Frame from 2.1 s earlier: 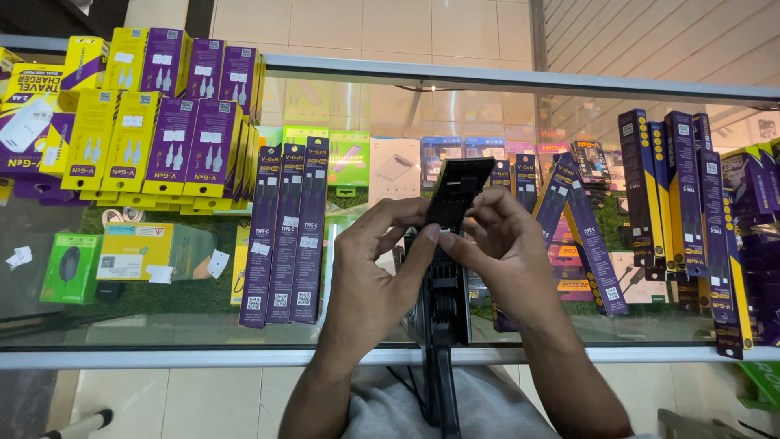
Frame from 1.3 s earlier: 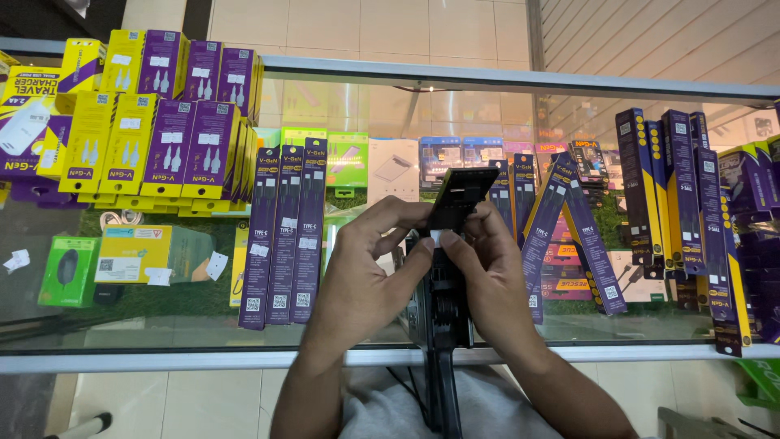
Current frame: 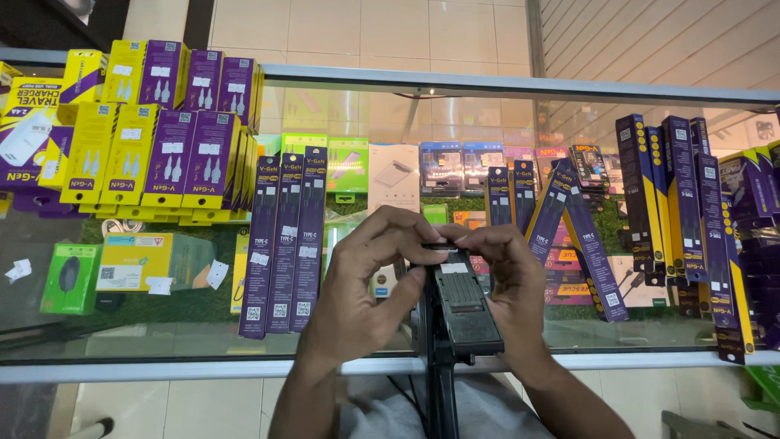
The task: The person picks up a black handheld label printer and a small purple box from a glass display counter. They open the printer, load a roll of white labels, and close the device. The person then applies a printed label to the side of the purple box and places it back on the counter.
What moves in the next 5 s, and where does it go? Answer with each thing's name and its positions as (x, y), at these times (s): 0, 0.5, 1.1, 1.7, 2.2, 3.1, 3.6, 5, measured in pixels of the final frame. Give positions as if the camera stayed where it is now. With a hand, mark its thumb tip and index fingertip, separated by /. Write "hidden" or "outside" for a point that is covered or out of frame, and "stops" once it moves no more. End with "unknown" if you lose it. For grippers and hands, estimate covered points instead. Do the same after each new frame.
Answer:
left hand: (422, 264)/(445, 261) (443, 237)/(464, 233) (454, 244)/(460, 244) (462, 233)/(473, 236) (455, 233)/(471, 227) (462, 245)/(462, 230) (464, 227)/(467, 210) (458, 242)/(482, 229)
right hand: (439, 278)/(461, 248) (444, 278)/(470, 249) (459, 273)/(472, 249) (464, 249)/(484, 239) (465, 243)/(481, 228) (458, 254)/(466, 224) (460, 244)/(466, 222) (461, 243)/(467, 211)

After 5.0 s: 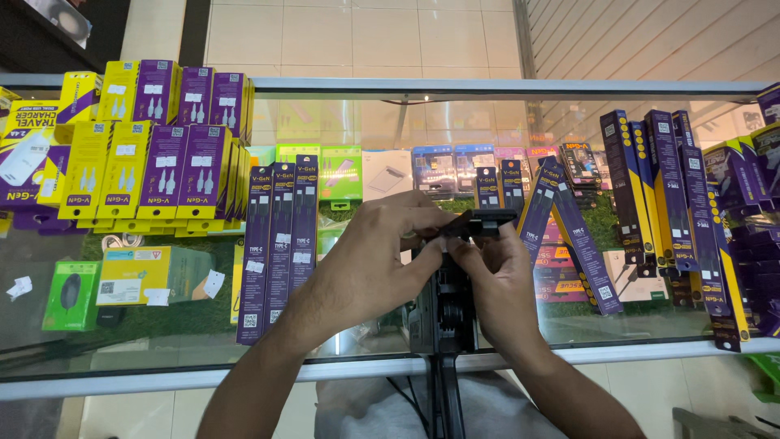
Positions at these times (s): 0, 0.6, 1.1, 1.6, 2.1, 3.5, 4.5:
black handheld label printer: (445, 307) (441, 308) (441, 307) (442, 307) (441, 307) (440, 303) (434, 294)
left hand: (442, 238)/(465, 226) (435, 240)/(444, 236) (431, 241)/(435, 234) (437, 246)/(436, 246) (441, 222)/(435, 228) (444, 228)/(457, 218) (431, 239)/(431, 217)
right hand: (448, 241)/(453, 210) (456, 250)/(464, 235) (459, 270)/(465, 230) (465, 242)/(457, 240) (462, 237)/(445, 225) (432, 314)/(448, 224) (423, 317)/(438, 226)

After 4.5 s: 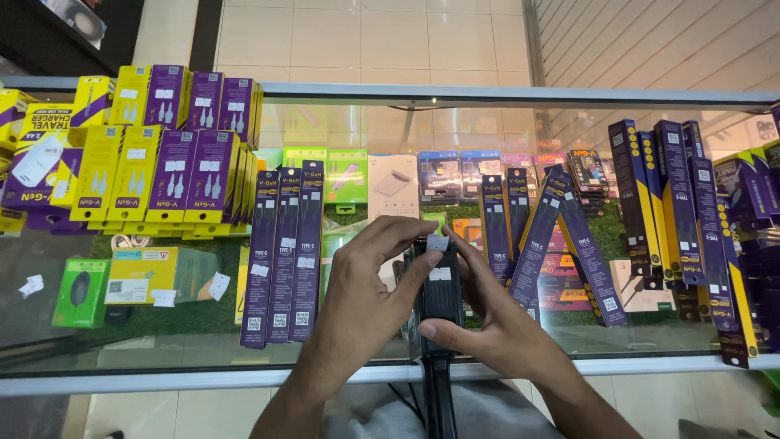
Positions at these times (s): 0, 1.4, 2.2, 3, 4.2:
black handheld label printer: (438, 305) (435, 331) (488, 309) (461, 302) (454, 313)
left hand: (436, 251)/(437, 228) (435, 260)/(432, 257) (466, 362)/(463, 365) (447, 316)/(460, 315) (428, 305)/(453, 290)
right hand: (426, 327)/(444, 235) (410, 386)/(419, 308) (437, 333)/(532, 257) (412, 338)/(499, 243) (424, 354)/(471, 243)

